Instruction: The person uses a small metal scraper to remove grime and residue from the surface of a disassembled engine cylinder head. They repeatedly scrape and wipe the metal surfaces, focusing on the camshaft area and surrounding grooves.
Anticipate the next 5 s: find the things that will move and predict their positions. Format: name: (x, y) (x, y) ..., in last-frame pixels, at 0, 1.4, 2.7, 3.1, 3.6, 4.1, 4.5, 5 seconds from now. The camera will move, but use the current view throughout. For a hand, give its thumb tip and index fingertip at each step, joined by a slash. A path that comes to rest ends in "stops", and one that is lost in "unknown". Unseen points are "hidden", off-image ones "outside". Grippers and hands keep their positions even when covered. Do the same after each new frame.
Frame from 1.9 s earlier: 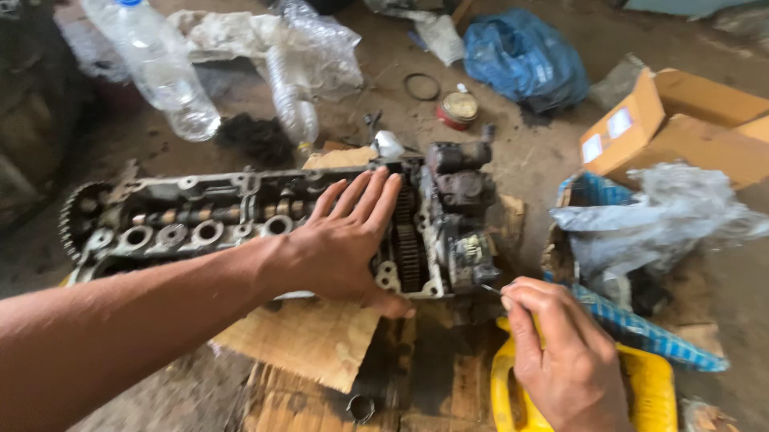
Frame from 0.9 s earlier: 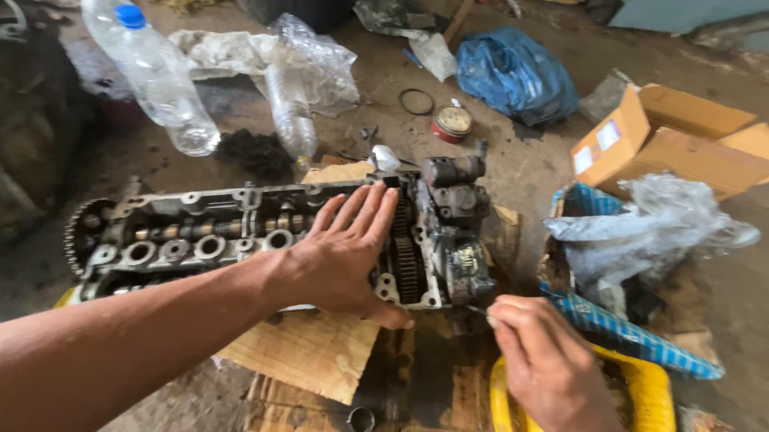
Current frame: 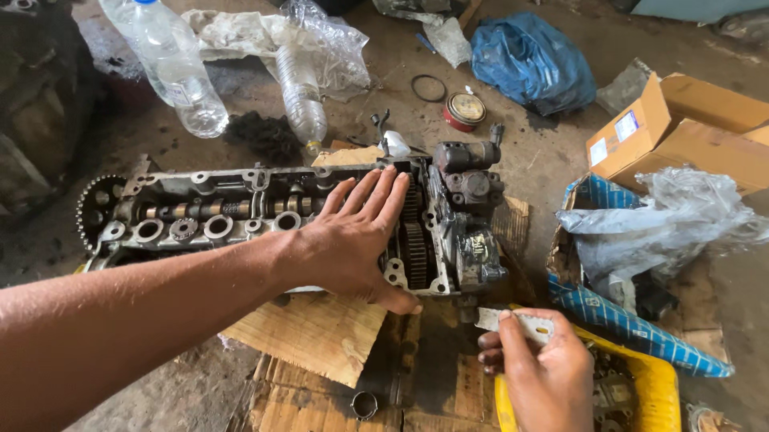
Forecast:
small flat metal scraper blade: (514, 325) (474, 342) (485, 328) (475, 328) (477, 346) (472, 360) (461, 359) (458, 354)
left hand: (410, 314)/(396, 176) (414, 316)/(394, 182) (460, 341)/(442, 264) (470, 330)/(465, 334) (463, 328)/(472, 345) (454, 334)/(463, 347) (450, 341)/(457, 345) (447, 334)/(460, 346)
right hand: (505, 315)/(508, 315) (501, 369)/(476, 327) (500, 351)/(496, 328) (507, 363)/(494, 324) (505, 375)/(484, 329) (497, 382)/(473, 339) (490, 378)/(470, 335) (486, 370)/(464, 330)

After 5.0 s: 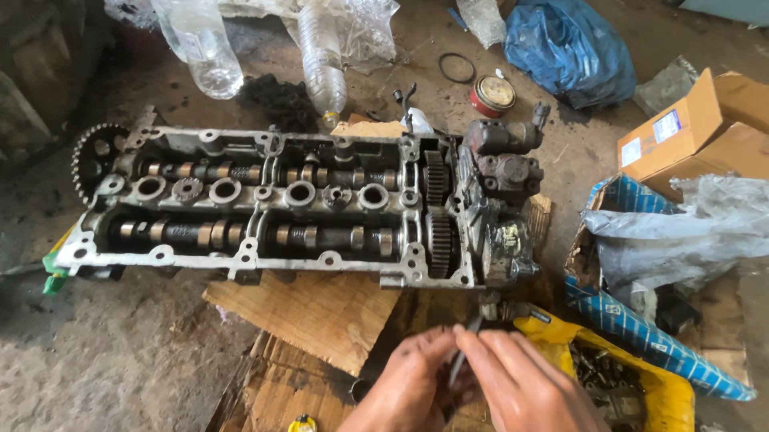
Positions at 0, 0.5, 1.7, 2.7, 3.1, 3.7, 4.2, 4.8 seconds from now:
small flat metal scraper blade: (463, 350) (493, 361) (506, 345) (550, 208) (515, 205) (510, 196) (526, 187) (515, 161)
left hand: (453, 329)/(465, 343) (477, 337)/(485, 351) (501, 317)/(480, 319) (491, 278)/(450, 165) (481, 267)/(440, 172) (482, 278)/(441, 172) (485, 284)/(441, 175) (484, 277)/(440, 160)
right hand: (492, 370)/(473, 326) (506, 353)/(496, 331) (515, 362)/(516, 328) (536, 217)/(556, 188) (525, 221)/(525, 196) (520, 220)/(516, 194) (530, 198)/(535, 182) (506, 159)/(518, 147)

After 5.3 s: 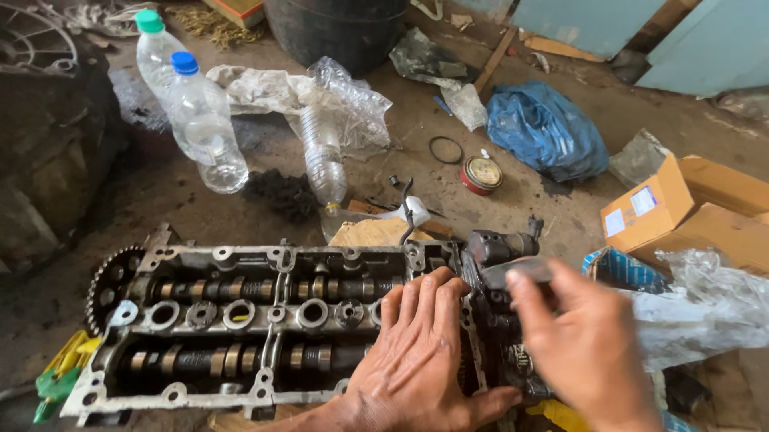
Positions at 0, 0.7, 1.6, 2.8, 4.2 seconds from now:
small flat metal scraper blade: (514, 272) (509, 270) (496, 263) (511, 267) (533, 299)
left hand: (507, 402)/(450, 275) (477, 368)/(441, 278) (471, 371)/(437, 283) (472, 378)/(437, 289) (471, 379)/(438, 290)
right hand: (517, 279)/(520, 271) (507, 280)/(505, 263) (499, 273)/(496, 258) (529, 279)/(514, 259) (536, 305)/(533, 280)

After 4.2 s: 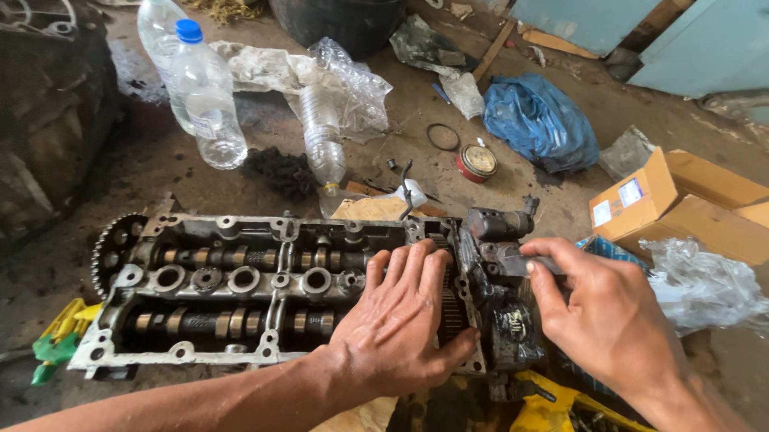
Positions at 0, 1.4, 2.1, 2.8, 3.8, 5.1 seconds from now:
small flat metal scraper blade: (529, 266) (533, 241) (544, 220) (541, 209) (479, 202) (477, 185)
left hand: (470, 339)/(439, 259) (475, 336)/(440, 256) (473, 341)/(438, 255) (472, 338)/(436, 252) (470, 334)/(432, 253) (471, 320)/(429, 256)
right hand: (532, 271)/(529, 248) (555, 254)/(538, 231) (549, 222)/(550, 210) (539, 213)/(534, 206) (492, 195)/(478, 195) (464, 192)/(465, 186)

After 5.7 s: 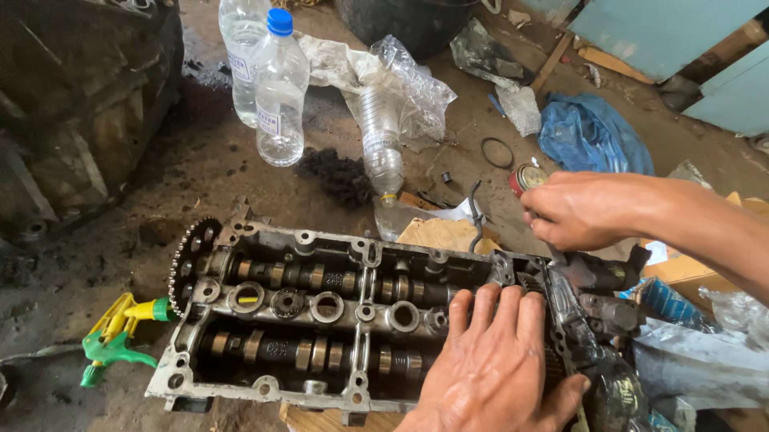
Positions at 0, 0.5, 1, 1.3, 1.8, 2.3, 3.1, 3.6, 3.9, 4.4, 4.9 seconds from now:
small flat metal scraper blade: (553, 248) (552, 256) hidden hidden hidden hidden (581, 257) (604, 290) (593, 294) (597, 288) (586, 282)
left hand: (578, 386)/(525, 303) (577, 389)/(526, 307) (573, 386)/(524, 305) (575, 384)/(524, 302) (573, 386)/(526, 303) (572, 385)/(521, 315) (573, 386)/(525, 316) stops
right hand: (530, 224)/(542, 220) (532, 227)/(535, 220) (537, 225)/(533, 217) (538, 229)/(543, 223) (549, 235)/(555, 232) (555, 236)/(558, 226) (585, 255)/(590, 251) (628, 310)/(628, 283) (622, 320)/(609, 293) (631, 312)/(618, 283) (612, 295)/(597, 267)

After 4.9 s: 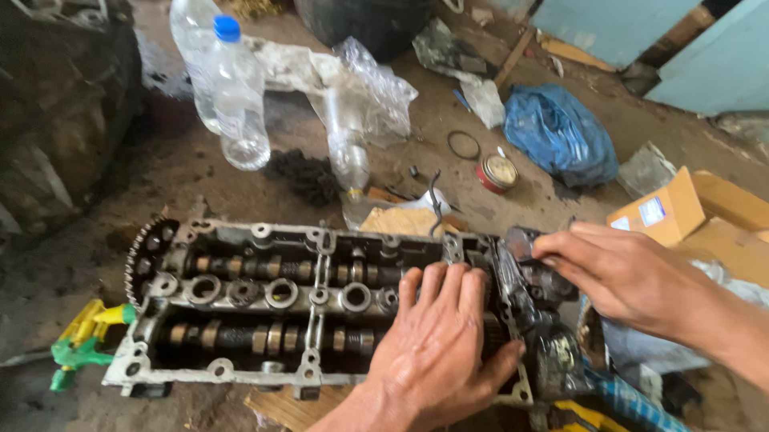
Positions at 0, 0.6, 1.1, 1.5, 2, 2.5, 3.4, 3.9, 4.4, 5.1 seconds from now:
small flat metal scraper blade: (535, 254) (509, 242) (516, 262) (516, 244) (514, 230) (497, 242) (516, 291) (511, 301) (515, 247) (508, 250)
left hand: (517, 351)/(475, 289) (518, 349)/(475, 290) (516, 349)/(468, 280) (511, 355)/(471, 281) (510, 344)/(467, 274) (504, 342)/(470, 278) (470, 320)/(461, 278) (463, 315)/(457, 276) (467, 318)/(457, 284) (468, 320)/(457, 282)
right hand: (558, 264)/(544, 239) (518, 246)/(508, 225) (529, 265)/(521, 245) (527, 253)/(520, 235) (523, 226)/(517, 214) (499, 249)/(504, 234) (528, 291)/(518, 275) (523, 296)/(514, 285) (528, 250)/(540, 246) (520, 243)/(523, 237)

